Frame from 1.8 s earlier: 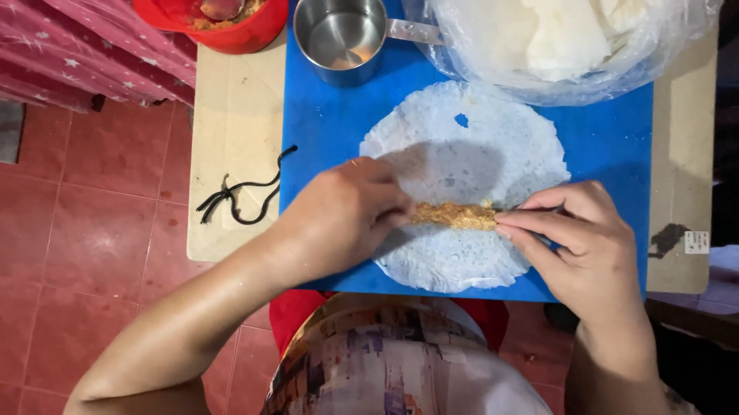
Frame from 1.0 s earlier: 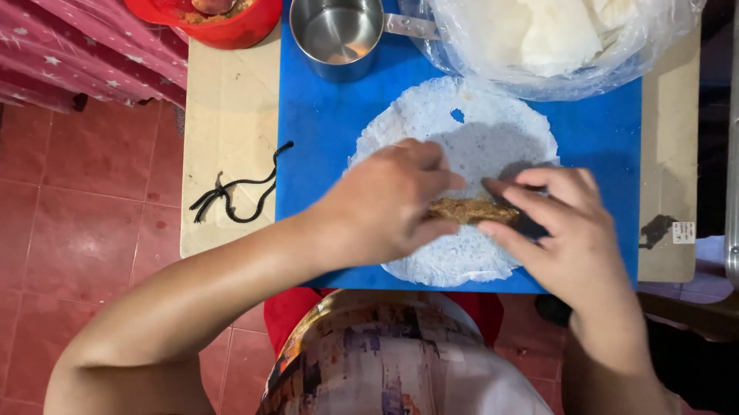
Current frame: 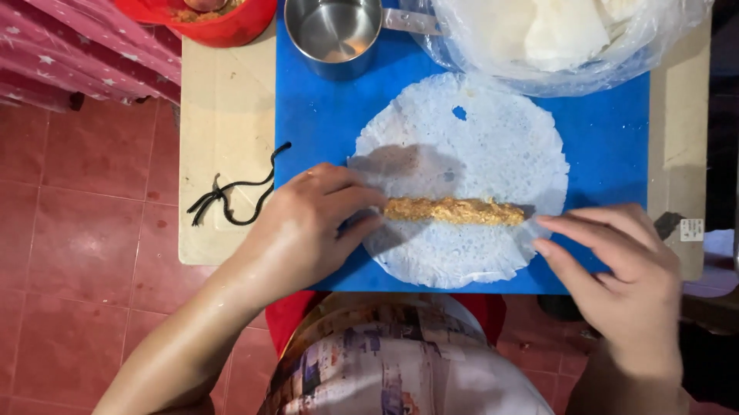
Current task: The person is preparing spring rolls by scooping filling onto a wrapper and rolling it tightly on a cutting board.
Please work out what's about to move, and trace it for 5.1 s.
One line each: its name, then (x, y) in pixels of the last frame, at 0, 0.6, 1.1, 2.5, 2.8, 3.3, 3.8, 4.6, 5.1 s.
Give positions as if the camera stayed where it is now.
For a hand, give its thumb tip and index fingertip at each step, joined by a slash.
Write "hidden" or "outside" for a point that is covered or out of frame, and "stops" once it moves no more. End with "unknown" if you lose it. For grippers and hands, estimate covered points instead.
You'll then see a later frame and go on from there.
spring roll wrapper with filling: (458, 190) (458, 186) (452, 194) (458, 178) (462, 177) (442, 180) (444, 173) (467, 169) (475, 167)
left hand: (380, 218)/(381, 205) (401, 250)/(395, 249) (401, 252)/(397, 250) (447, 219)/(457, 212) (406, 233)/(416, 215) (343, 231)/(335, 217) (371, 225)/(381, 208) (363, 209)/(388, 191) (382, 200)/(400, 162)
right hand: (537, 239)/(545, 217) (515, 282)/(513, 244) (523, 270)/(516, 258) (501, 224)/(516, 195) (506, 232)/(502, 205) (415, 255)/(404, 222) (397, 241)/(388, 210) (543, 227)/(538, 214) (539, 217)/(548, 213)

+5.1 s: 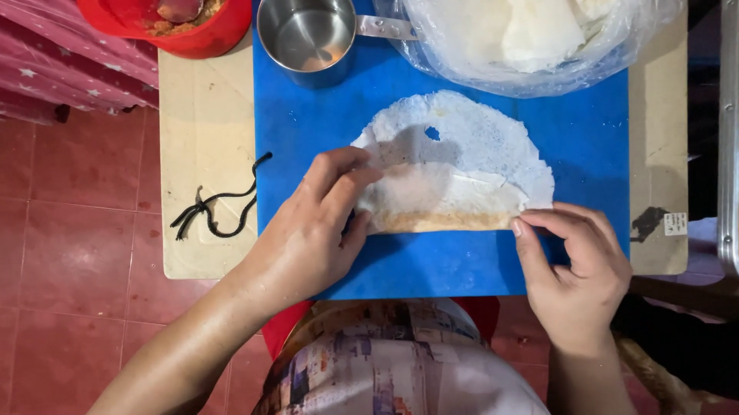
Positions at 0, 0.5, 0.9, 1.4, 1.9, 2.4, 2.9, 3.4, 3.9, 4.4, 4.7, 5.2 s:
spring roll wrapper with filling: (450, 175) (438, 176) (433, 176) (434, 176) (435, 173) (433, 169) (428, 170) (429, 169) stops
left hand: (361, 210)/(377, 172) (365, 210)/(364, 189) (382, 242)/(380, 220) (364, 227)/(381, 219) (355, 219)/(382, 210) (368, 213)/(340, 165) (367, 205)/(358, 190) (359, 204)/(368, 205) (367, 211)/(359, 216) (368, 211)/(360, 216) (369, 205)/(355, 219) (364, 195)/(359, 205)
right hand: (519, 220)/(527, 217) (507, 225)/(514, 210) (482, 239)/(484, 214) (496, 235)/(480, 218) (511, 217)/(482, 198) (499, 207)/(520, 164) (498, 192)/(492, 174) (503, 193)/(484, 184) (502, 219)/(492, 179) (504, 215)/(494, 189) (506, 216)/(495, 190) (508, 201)/(492, 178)

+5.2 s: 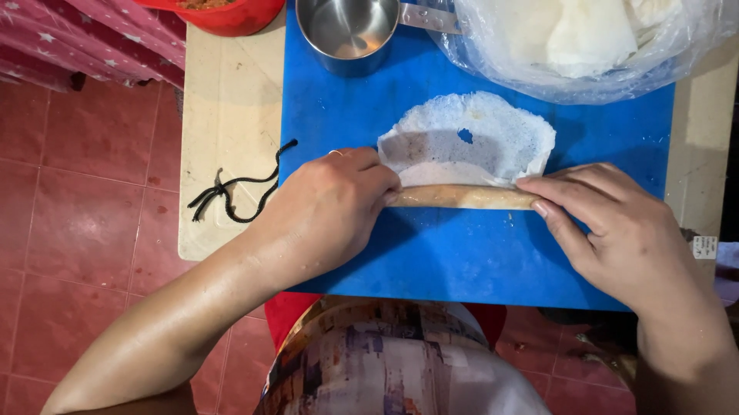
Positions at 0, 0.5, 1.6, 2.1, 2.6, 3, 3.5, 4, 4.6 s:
spring roll wrapper with filling: (464, 166) (467, 164) (466, 161) (467, 155) (464, 165) (464, 181) (458, 183) (470, 182) (466, 200)
left hand: (390, 190)/(384, 200) (387, 181)/(385, 184) (399, 185)/(394, 191) (379, 164)/(379, 182) (393, 189)/(386, 203) (404, 217)/(393, 228) (409, 71)/(364, 47) (406, 156)/(437, 146) (512, 121)/(528, 120)
right hand: (538, 208)/(523, 183) (539, 196)/(521, 182) (526, 209)/(522, 188) (538, 187)/(521, 170) (530, 178)/(513, 169) (423, 230)/(501, 164) stops

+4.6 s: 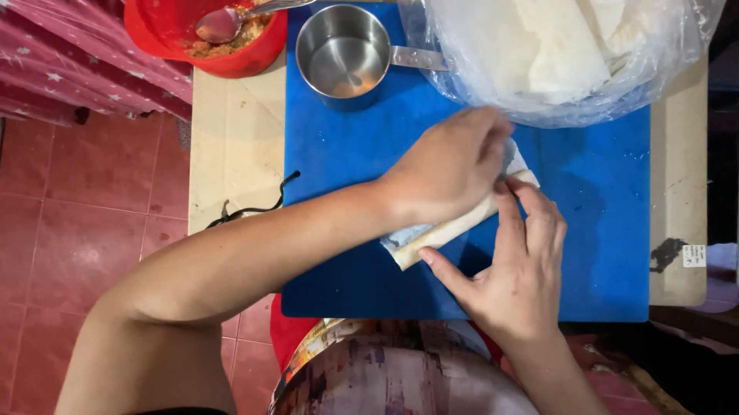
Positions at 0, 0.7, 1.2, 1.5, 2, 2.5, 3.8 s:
spring roll wrapper with filling: (462, 221) (477, 212) (458, 205) (458, 205) (481, 207) (461, 201) (454, 203)
left hand: (500, 146)/(515, 144) (487, 250)/(517, 160) (397, 102)/(397, 64) (414, 108)/(389, 50) (519, 238)/(552, 160) (432, 273)/(450, 168) (417, 253)/(398, 253)
right hand: (422, 251)/(496, 189) (436, 251)/(498, 188) (422, 247)/(495, 186) (421, 249)/(496, 185) (437, 254)/(492, 207) (424, 252)/(492, 187) (510, 207)/(495, 184)

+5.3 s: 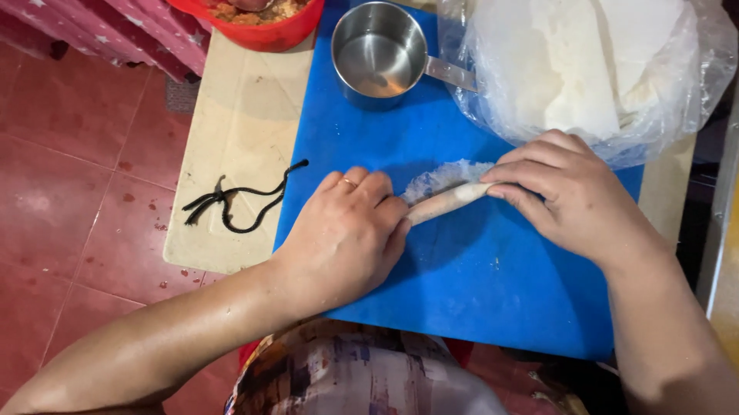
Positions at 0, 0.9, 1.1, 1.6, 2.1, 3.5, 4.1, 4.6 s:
spring roll wrapper with filling: (447, 198) (442, 174) (442, 166) (469, 148) (497, 215) outside outside outside
round white spring roll wrapper: hidden hidden hidden hidden hidden hidden (598, 59) (620, 14)
left hand: (407, 219)/(390, 220) (410, 186)/(400, 189) (422, 187)/(415, 164) (436, 163)/(436, 159) (502, 220)/(513, 229) outside (596, 83)/(592, 57) outside
right hand: (492, 196)/(482, 179) (473, 186)/(469, 169) (471, 163)/(464, 156) (505, 143)/(512, 108) (556, 220)/(553, 159) (481, 284)/(490, 239) (493, 298)/(500, 256) (491, 294)/(500, 254)

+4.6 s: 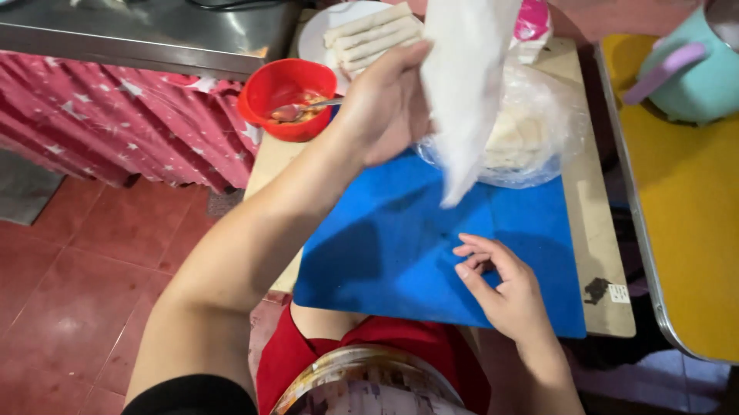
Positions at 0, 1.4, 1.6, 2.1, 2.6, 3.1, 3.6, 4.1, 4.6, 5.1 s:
round white spring roll wrapper: (464, 81) (440, 253) (437, 248) (431, 250) stops
metal spoon: (306, 107) (306, 107) (306, 107) (306, 107) (298, 102) (302, 87) (279, 102) (277, 90) (277, 106) (305, 105)
left hand: (427, 46)/(468, 52) (377, 269)/(388, 239) (352, 238)/(361, 214) (230, 106)/(204, 87) (266, 111)/(238, 85) (262, 114)/(236, 84) (254, 111)/(231, 83) (252, 110)/(234, 84) (253, 109)/(236, 84) (245, 104)/(234, 85)
right hand: (461, 268)/(462, 237) (443, 259)/(443, 247) (247, 310)/(243, 266) (299, 124)/(316, 114) (327, 100)/(328, 95) (318, 97)/(331, 102) (303, 105)/(299, 105) (312, 90)/(303, 92) (301, 104)/(292, 104) (337, 101)/(323, 103)

